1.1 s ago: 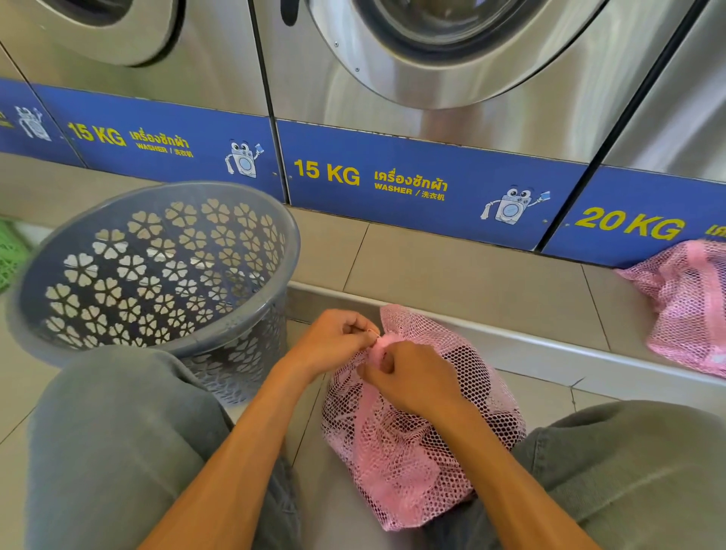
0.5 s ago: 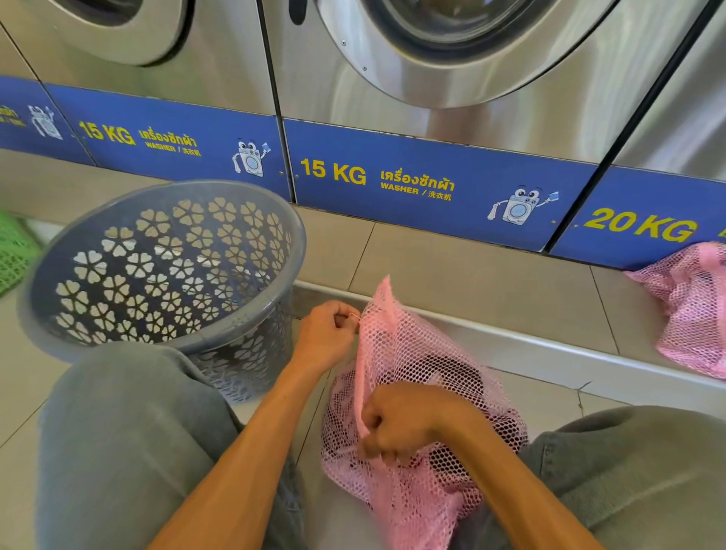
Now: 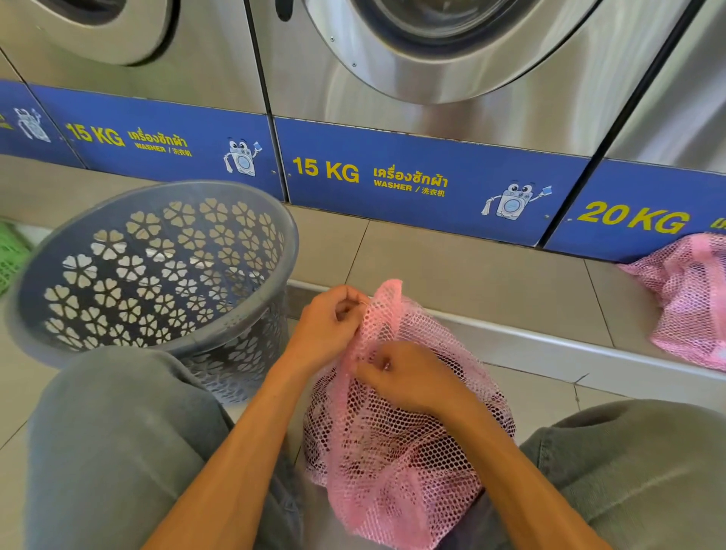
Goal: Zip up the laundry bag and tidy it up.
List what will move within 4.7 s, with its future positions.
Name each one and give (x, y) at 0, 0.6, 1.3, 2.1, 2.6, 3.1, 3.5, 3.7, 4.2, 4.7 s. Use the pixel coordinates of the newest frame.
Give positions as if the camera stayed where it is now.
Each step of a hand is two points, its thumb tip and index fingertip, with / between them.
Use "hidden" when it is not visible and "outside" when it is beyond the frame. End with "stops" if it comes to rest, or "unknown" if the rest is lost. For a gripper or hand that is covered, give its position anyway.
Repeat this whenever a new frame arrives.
pink mesh laundry bag: (403, 429) (397, 428) (400, 438) (396, 434) (403, 431) (383, 429) (359, 381) (365, 380) (357, 386) (358, 382)
left hand: (364, 311)/(372, 307) (355, 308)/(359, 306) (371, 325)/(370, 324) (380, 386)/(360, 324) (381, 417)/(335, 374) (330, 391)/(333, 398) (327, 362)/(336, 355) (350, 375)/(343, 369) (340, 404)/(302, 353) (342, 377)/(325, 361)
right hand: (350, 363)/(375, 384) (404, 338)/(406, 364) (370, 352)/(371, 354) (390, 384)/(412, 354) (411, 501)/(406, 418) (384, 362)/(378, 351) (384, 327)/(379, 309) (404, 362)/(416, 359) (366, 415)/(414, 363) (384, 377)/(389, 375)

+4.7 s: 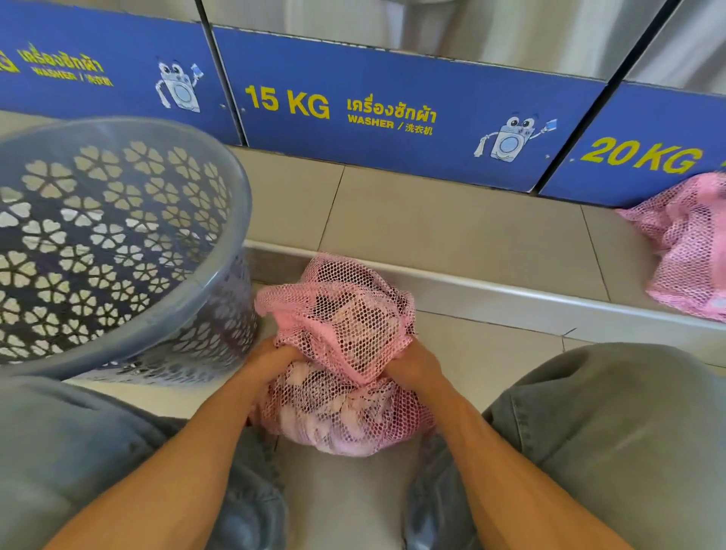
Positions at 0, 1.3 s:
pink mesh laundry bag: (340, 358) (424, 196)
left hand: (322, 356)/(302, 336) (370, 207)/(362, 172)
right hand: (370, 351)/(375, 346) (457, 199)/(474, 164)

